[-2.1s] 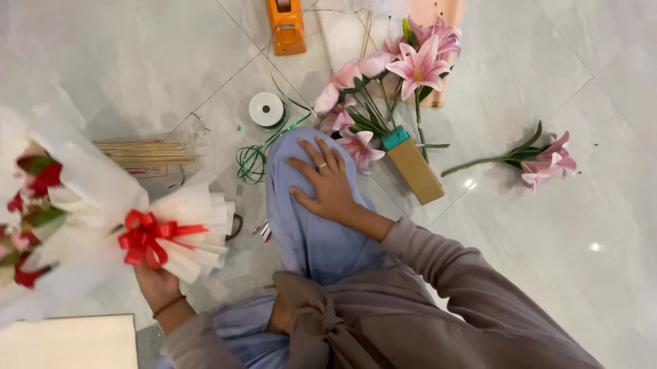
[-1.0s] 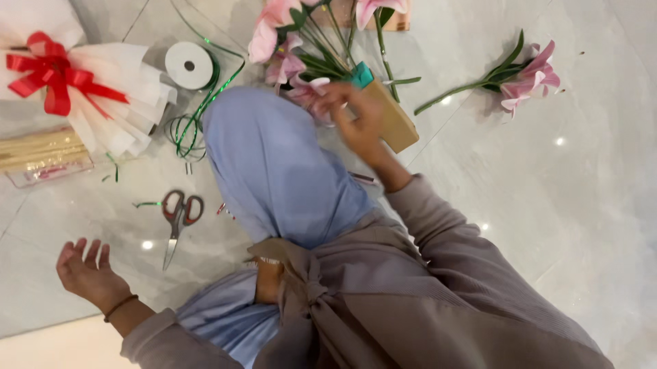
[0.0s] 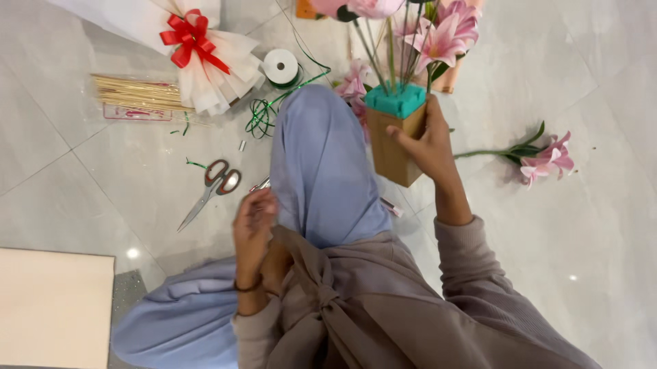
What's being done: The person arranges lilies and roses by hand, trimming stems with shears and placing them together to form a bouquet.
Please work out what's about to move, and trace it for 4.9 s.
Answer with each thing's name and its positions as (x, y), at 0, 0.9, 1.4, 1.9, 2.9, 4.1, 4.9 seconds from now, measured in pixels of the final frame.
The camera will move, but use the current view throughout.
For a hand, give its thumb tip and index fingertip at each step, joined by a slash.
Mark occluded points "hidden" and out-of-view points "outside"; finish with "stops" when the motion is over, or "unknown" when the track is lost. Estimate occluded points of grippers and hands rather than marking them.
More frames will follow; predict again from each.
pink rose arrangement in cardboard holder: (395, 87) (112, 228) (114, 240) (110, 246) (108, 250) (110, 219) (116, 218)
pink lily stem: (355, 87) (370, 101) (505, 113) (461, 92) stops
pink lily stem with green bud: (529, 155) (529, 155) (529, 155) (524, 153) (495, 79) (550, 123) (437, 18)
left hand: (272, 211)/(266, 194) (156, 228)/(106, 236) (143, 236)/(104, 244) (141, 245)/(103, 254) (138, 246)/(97, 259) (161, 233)/(121, 232) (149, 247)/(119, 235)
right hand: (386, 133)/(410, 103) (383, 116)/(392, 106) (473, 126)/(473, 136) (470, 148)/(481, 154) (460, 119)/(460, 117) (499, 158)/(493, 164) (337, 123)/(335, 117)

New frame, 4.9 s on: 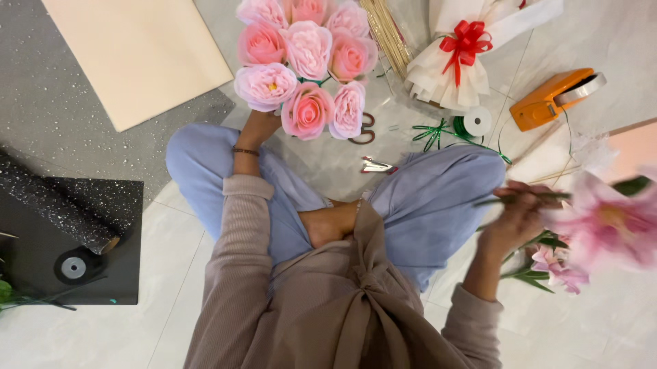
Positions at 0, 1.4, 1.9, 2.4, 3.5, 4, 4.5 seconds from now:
pink rose arrangement in cardboard holder: (305, 70) (307, 66) (313, 73) (306, 55) (311, 67) stops
pink lily stem with green bud: (595, 213) (384, 64) stops
left hand: (303, 112)/(295, 81) (317, 122)/(310, 95) (290, 110)/(297, 103) (310, 103)/(300, 97) (293, 118)/(284, 96) (276, 119)/(278, 97) (297, 113)/(281, 98)
right hand: (531, 200)/(530, 195) (346, 106)/(355, 108) (369, 101)/(351, 83) (324, 108)/(332, 88) (351, 107)/(347, 86) (344, 116)/(355, 105) (359, 94)/(375, 81)

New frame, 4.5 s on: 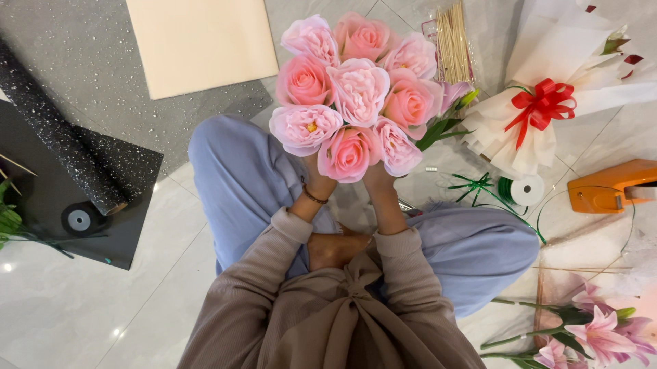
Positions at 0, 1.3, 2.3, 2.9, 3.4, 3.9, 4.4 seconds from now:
pink rose arrangement in cardboard holder: (356, 100) (348, 99) (355, 119) stops
pink lily stem with green bud: (447, 118) (440, 120) (437, 130) (487, 159) (500, 199) (286, 141) (114, 79)
left hand: (333, 135)/(321, 114) (327, 130)/(336, 119) (298, 200)/(302, 212) (391, 227)/(397, 204) (411, 271)/(432, 286) (283, 274)/(322, 284) (182, 177)/(207, 169)
right hand: (405, 134)/(428, 122) (369, 143)/(382, 130) (409, 155)/(417, 166) (447, 187)/(441, 181) (451, 247)/(452, 239) (382, 177)/(377, 186) (356, 176)/(353, 174)

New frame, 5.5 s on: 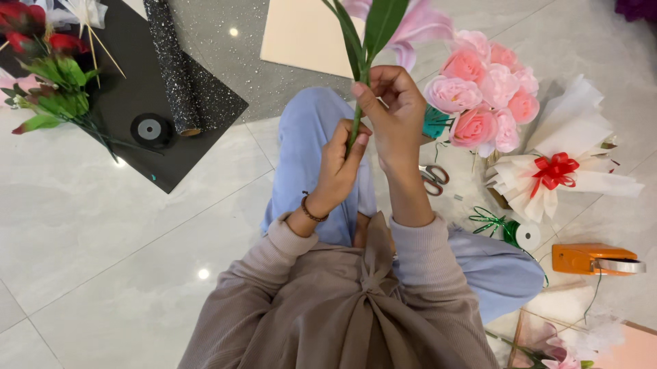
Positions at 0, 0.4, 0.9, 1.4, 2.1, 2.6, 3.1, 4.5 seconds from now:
pink lily stem with green bud: (372, 41) (412, 65) (336, 86) (291, 71) hidden hidden (220, 145) hidden
small white and pink tube: hidden hidden hidden hidden hidden (447, 344) (464, 349) (476, 208)
left hand: (364, 140)/(367, 141) (337, 129)/(352, 146) (321, 141)/(335, 157) (282, 127)/(292, 120) unknown
right hand: (356, 91)/(367, 85) (361, 104)/(364, 110) (333, 149)/(343, 158) (324, 161)/(325, 142) (526, 282)/(543, 280) (402, 246)/(407, 235) (445, 350)/(463, 339) (466, 216)/(478, 201)

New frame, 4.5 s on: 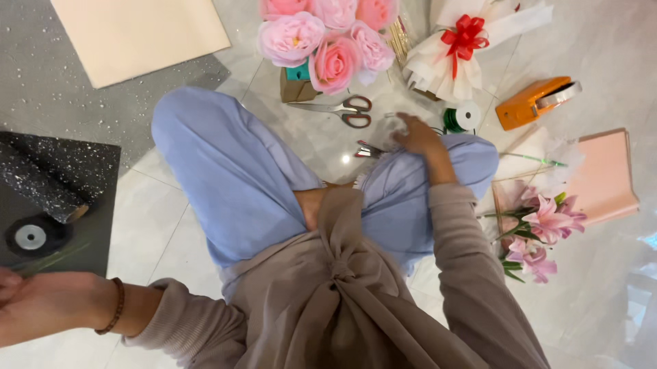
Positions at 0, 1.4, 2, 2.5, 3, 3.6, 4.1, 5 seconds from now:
small white and pink tube: (395, 126) (368, 130) (373, 131) stops
right hand: (392, 136)/(398, 114) (362, 134)/(364, 125) (366, 134)/(368, 126) stops

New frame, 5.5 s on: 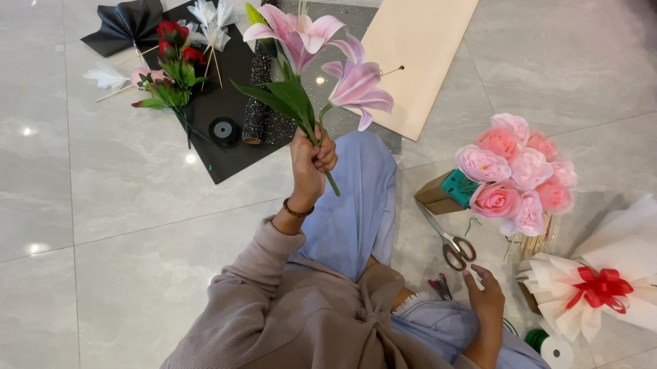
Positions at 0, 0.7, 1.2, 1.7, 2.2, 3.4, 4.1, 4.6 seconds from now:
pink lily stem with green bud: (305, 84) (306, 85) (307, 86) (312, 94) (317, 96) (324, 91) (184, 107) (277, 84)
left hand: (320, 160)/(317, 147) (320, 158)/(317, 146) (319, 159)/(315, 149) (323, 161)/(319, 151) (328, 161)/(325, 150) (332, 143)/(329, 149) (240, 137)/(253, 121) (305, 131)/(302, 128)

